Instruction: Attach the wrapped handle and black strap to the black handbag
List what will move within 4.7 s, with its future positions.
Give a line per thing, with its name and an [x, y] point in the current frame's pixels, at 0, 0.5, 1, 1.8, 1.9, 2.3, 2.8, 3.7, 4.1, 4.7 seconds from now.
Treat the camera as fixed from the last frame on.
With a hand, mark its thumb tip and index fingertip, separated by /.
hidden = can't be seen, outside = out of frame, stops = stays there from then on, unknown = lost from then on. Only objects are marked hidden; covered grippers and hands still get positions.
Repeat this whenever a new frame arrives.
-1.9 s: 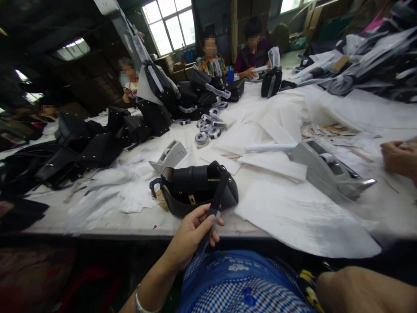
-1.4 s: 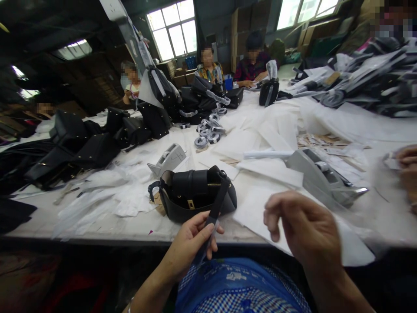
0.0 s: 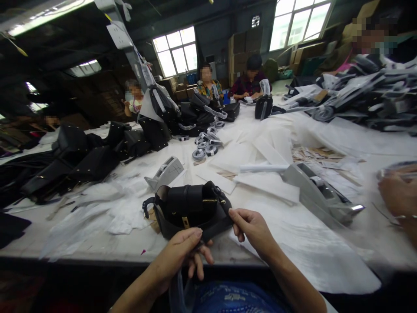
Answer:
black handbag with gold clasp: [189, 211] [189, 211] [189, 211] [200, 218] [201, 218] [202, 220] [201, 220] [198, 224] [202, 226] [200, 223]
black strap with plastic wrap: [186, 256] [175, 274] [173, 266] [170, 255] [170, 255] [171, 257] [170, 260] [176, 266] [180, 266] [177, 268]
left hand: [204, 229]/[211, 244] [205, 235]/[213, 253] [203, 230]/[200, 230] [207, 190]/[197, 204] [208, 191]/[196, 204] [212, 194]/[196, 205] [207, 197]/[191, 207] [212, 207]/[201, 215] [211, 206]/[201, 215] [209, 202]/[200, 211]
right hand: [230, 210]/[235, 230] [230, 213]/[238, 234] [228, 214]/[222, 209] [216, 198]/[210, 189] [215, 200]/[211, 192] [213, 202]/[207, 193] [213, 210]/[211, 201] [206, 216]/[204, 207] [207, 216]/[207, 207] [209, 209]/[211, 205]

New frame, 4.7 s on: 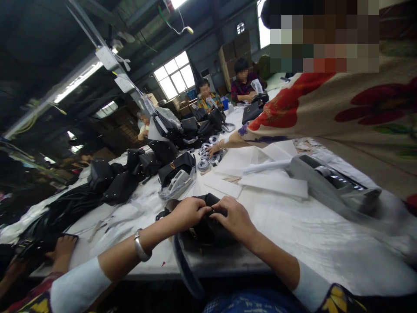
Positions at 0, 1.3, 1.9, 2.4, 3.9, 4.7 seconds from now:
black handbag with gold clasp: [205, 230] [211, 227] [207, 229] [206, 229] [204, 229] [211, 224]
black strap with plastic wrap: [186, 273] [186, 278] [189, 278] [196, 273] [200, 277] [190, 253]
left hand: [211, 208]/[204, 218] [213, 226]/[208, 220] [210, 219]/[204, 216] [214, 219]/[207, 220] [216, 232]/[215, 220] [203, 217]/[204, 197]
right hand: [213, 216]/[213, 211] [255, 212]/[254, 213] [218, 221]/[218, 219] [218, 219]/[218, 218] [217, 231]/[220, 229] [193, 274]/[193, 264]

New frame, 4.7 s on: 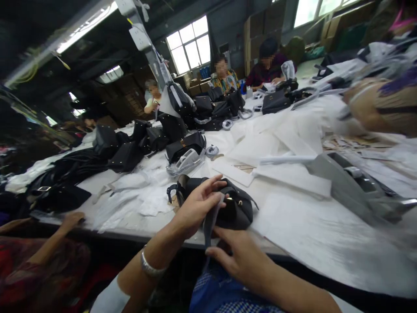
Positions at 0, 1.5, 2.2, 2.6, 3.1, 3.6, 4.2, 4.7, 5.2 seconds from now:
black strap with plastic wrap: [208, 228] [195, 185] [168, 177] [210, 181] [242, 167] [251, 160] [252, 162] [226, 179] [221, 162]
left hand: [227, 195]/[225, 177] [115, 207]/[129, 203] [107, 195]/[102, 184] [170, 203]/[171, 195] [146, 187]/[149, 177] [153, 180]/[159, 169] [186, 176]/[187, 168] [199, 183]/[203, 169] [206, 181]/[208, 170]
right hand: [209, 247]/[207, 238] [219, 164]/[240, 168] [132, 191]/[149, 197] [178, 181]/[186, 186] [180, 183]/[196, 191] [187, 179]/[202, 187] [175, 173]/[176, 163] [230, 88]/[209, 102] [201, 172]/[202, 167]

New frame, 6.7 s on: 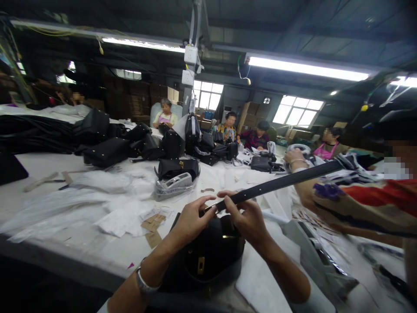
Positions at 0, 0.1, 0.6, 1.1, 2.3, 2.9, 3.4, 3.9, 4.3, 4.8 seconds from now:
black strap with plastic wrap: [238, 199] [240, 203] [244, 205] [238, 216] [232, 198] [227, 204] [229, 205] [225, 202] [227, 204] [222, 203]
left hand: [217, 208]/[217, 198] [217, 215]/[216, 201] [206, 219]/[204, 206] [204, 220]/[200, 209] [191, 229]/[189, 214] [184, 236]/[184, 222] [190, 241]/[188, 224] [188, 236]/[183, 224] [187, 239]/[184, 224] [171, 229]/[169, 225]
right hand: [225, 200]/[220, 197] [237, 187]/[231, 185] [282, 160]/[265, 168] [226, 202]/[232, 211] [198, 230]/[193, 217] [198, 231]/[198, 228] [196, 231]/[201, 234] [188, 229]/[189, 220] [189, 233]/[186, 221] [184, 237]/[187, 232]

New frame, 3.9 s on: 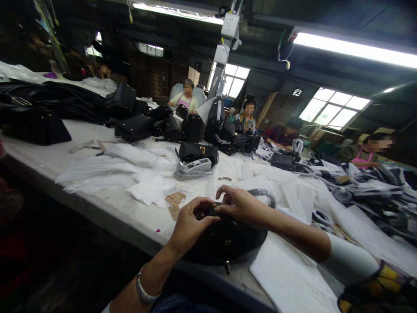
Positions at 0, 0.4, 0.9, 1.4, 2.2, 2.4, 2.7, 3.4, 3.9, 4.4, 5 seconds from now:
black strap with plastic wrap: [259, 193] [262, 195] [256, 193] [201, 211] [248, 194] [252, 179] [248, 180] [250, 181] [255, 180] [251, 178] [254, 180]
left hand: [217, 218]/[213, 206] [218, 220]/[214, 207] [204, 209]/[200, 204] [180, 210]/[172, 204] [134, 219]/[127, 214] [150, 219]/[147, 212] [176, 215]/[176, 209] [192, 217]/[194, 212] [196, 215]/[199, 213] [197, 213]/[198, 209] [202, 214]/[202, 214]
right hand: [219, 212]/[218, 203] [220, 215]/[217, 204] [214, 218]/[215, 214] [208, 224]/[217, 224] [245, 179]/[261, 200] [252, 170]/[258, 183] [233, 214]/[227, 210] [205, 220]/[203, 219] [201, 217]/[199, 212] [202, 216]/[201, 212] [206, 216]/[204, 210]

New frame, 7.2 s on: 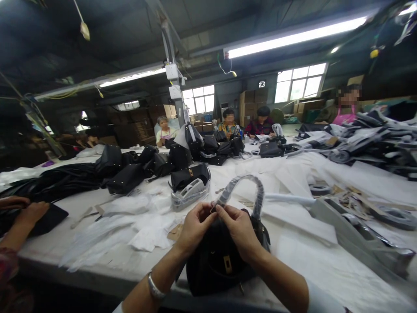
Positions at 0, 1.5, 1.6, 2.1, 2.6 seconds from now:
black handbag with gold clasp: [225, 256] [228, 252] [229, 253] [227, 253] [232, 252]
black strap with plastic wrap: [242, 177] [240, 177] [241, 177] [227, 179] [220, 195]
left hand: [217, 212]/[215, 206] [218, 192]/[218, 181] [220, 195]/[221, 187] [192, 212]/[195, 211] [191, 195]/[192, 192]
right hand: [219, 206]/[212, 202] [253, 190]/[258, 175] [254, 188]/[253, 178] [247, 200]/[240, 199] [253, 203]/[244, 206]

